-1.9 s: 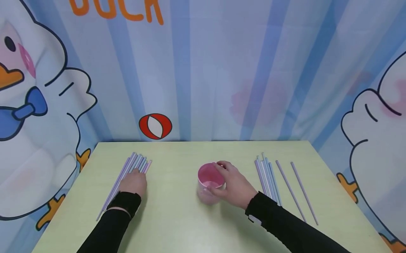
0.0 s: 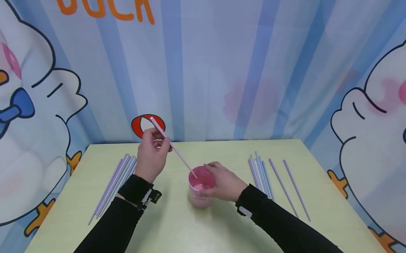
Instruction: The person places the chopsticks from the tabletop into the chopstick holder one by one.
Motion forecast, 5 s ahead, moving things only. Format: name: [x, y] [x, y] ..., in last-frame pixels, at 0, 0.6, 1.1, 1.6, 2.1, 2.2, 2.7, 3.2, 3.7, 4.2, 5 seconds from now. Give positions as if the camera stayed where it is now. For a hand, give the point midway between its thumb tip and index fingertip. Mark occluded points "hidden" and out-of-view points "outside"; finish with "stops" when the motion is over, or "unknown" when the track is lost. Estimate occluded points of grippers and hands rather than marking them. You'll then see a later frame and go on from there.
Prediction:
pink straw-like chopstick: [174, 148] [186, 166] [188, 169] stops
purple straw-like chopstick: [120, 192] [120, 192] [120, 192] [120, 192] [120, 192] [138, 169] [143, 173] [151, 178] [142, 182] [149, 156] [167, 151]
left hand: [169, 134] [181, 151] [184, 158] [164, 167] [141, 178] [141, 179] [144, 179] [148, 178] [147, 158] [142, 139] [158, 136]

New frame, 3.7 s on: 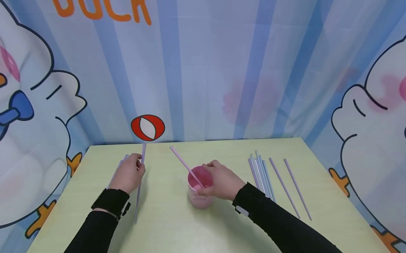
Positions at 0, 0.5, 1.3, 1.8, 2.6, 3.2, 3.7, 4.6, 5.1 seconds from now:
purple straw-like chopstick: [140, 183] [147, 156] [165, 152] [177, 161] [188, 167] stops
pale green straw-like chopstick: [120, 193] [120, 193] [120, 193] [120, 193] [120, 193] [120, 193] [120, 193] [143, 175] [154, 179]
left hand: [147, 159] [141, 140] [157, 137] [169, 146] [184, 157] [165, 162] [139, 176] [142, 180] [147, 176]

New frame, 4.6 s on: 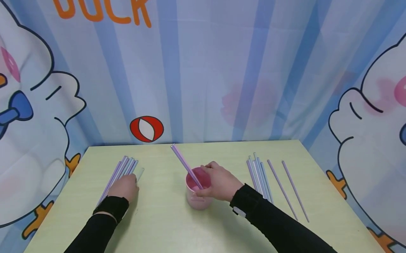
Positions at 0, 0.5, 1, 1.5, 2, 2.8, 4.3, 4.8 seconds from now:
pale green straw-like chopstick: [140, 174] [149, 178] [147, 170] [145, 164] [149, 149] [168, 153] [185, 167] [185, 167]
left hand: [141, 181] [145, 177] [149, 167] [143, 145] [142, 134] [162, 138] [182, 160] [155, 167]

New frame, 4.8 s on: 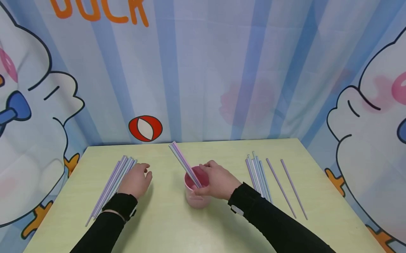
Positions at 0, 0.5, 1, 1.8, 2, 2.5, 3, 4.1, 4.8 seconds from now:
blue straw-like chopstick: [129, 174] [129, 174] [134, 166] [140, 173] [143, 174] [139, 186] [146, 161] [165, 152] [179, 163]
left hand: [154, 167] [135, 175] [133, 176] [139, 176] [142, 177] [146, 163] [143, 144] [159, 139] [174, 151]

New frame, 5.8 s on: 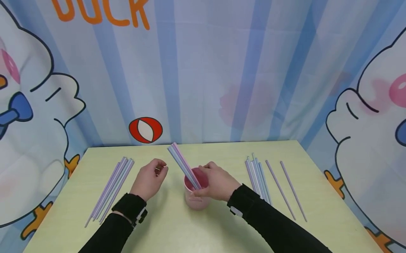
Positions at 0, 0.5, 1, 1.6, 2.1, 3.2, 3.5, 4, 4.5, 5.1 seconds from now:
purple straw-like chopstick: [117, 192] [117, 192] [117, 192] [130, 167] [135, 173] [142, 175] [140, 177] [148, 153] [161, 147] [173, 156]
left hand: [169, 164] [143, 169] [132, 175] [131, 177] [137, 179] [147, 170] [144, 156] [146, 138] [156, 132] [168, 144]

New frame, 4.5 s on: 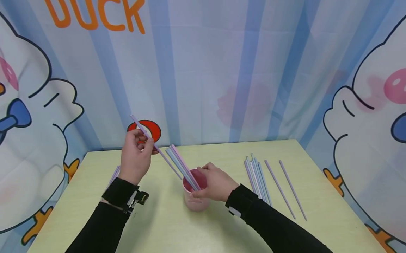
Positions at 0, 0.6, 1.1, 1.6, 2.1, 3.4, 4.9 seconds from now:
purple straw-like chopstick: [158, 149] [171, 158] [177, 165] [181, 169] stops
pale green straw-like chopstick: [116, 193] [116, 193] [116, 193] [116, 193] [116, 193] [116, 193] [145, 177]
left hand: [153, 134] [166, 146] [173, 156] [178, 161] [178, 166] [130, 177] [143, 177]

